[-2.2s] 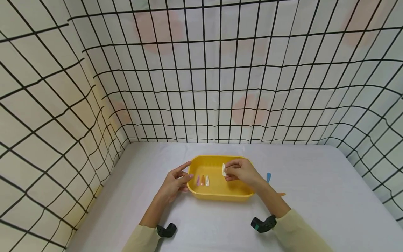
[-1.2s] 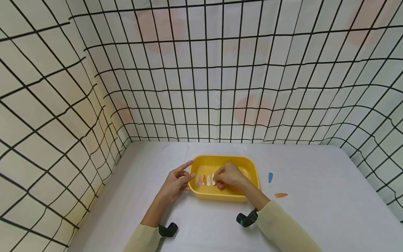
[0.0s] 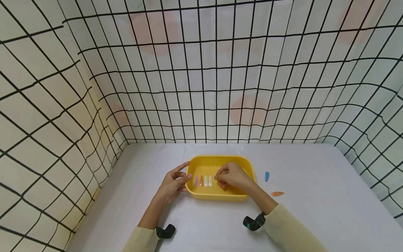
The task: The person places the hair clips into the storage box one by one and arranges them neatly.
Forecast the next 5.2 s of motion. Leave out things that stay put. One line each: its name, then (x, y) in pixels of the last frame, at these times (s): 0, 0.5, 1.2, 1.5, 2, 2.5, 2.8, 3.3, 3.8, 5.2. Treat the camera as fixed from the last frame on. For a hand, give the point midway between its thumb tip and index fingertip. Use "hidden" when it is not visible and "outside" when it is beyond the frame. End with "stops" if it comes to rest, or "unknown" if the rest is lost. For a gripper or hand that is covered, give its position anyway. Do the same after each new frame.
orange hair clip: (278, 194) (278, 194) (278, 194) (278, 194) (277, 194) (275, 193) (274, 193) (277, 191) (279, 191) (258, 171)
right hand: (218, 177) (235, 170) (266, 175) (273, 181) (282, 192) (281, 193) (279, 191) (281, 190) (279, 188) (260, 166)

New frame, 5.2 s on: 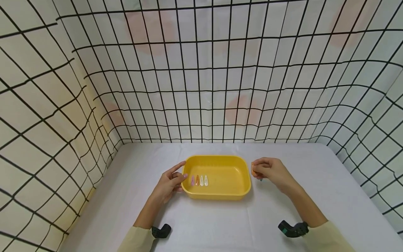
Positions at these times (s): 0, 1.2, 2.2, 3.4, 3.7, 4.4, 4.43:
orange hair clip: (253, 170) (223, 170) (214, 176) (211, 180) stops
right hand: (255, 165) (226, 164) (216, 174) (215, 180) (214, 179) (225, 170) (226, 169)

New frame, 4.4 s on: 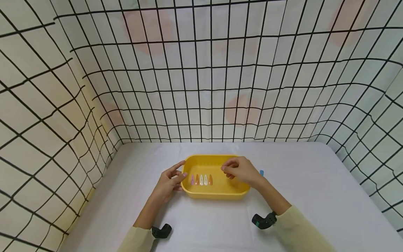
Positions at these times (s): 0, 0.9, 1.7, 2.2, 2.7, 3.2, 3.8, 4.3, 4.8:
blue hair clip: (262, 174) (262, 174) (261, 175) (263, 177) (265, 175) (268, 175) (266, 172) (257, 167) (243, 164)
right hand: (225, 169) (257, 160) (262, 169) (266, 174) (267, 175) (270, 172) (267, 168) (259, 163) (246, 161)

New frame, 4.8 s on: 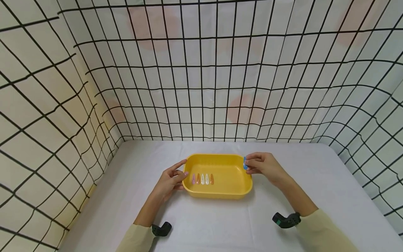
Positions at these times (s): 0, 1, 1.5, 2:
blue hair clip: (246, 164) (220, 171) (218, 175) (217, 179)
right hand: (248, 161) (223, 168) (220, 173) (220, 177)

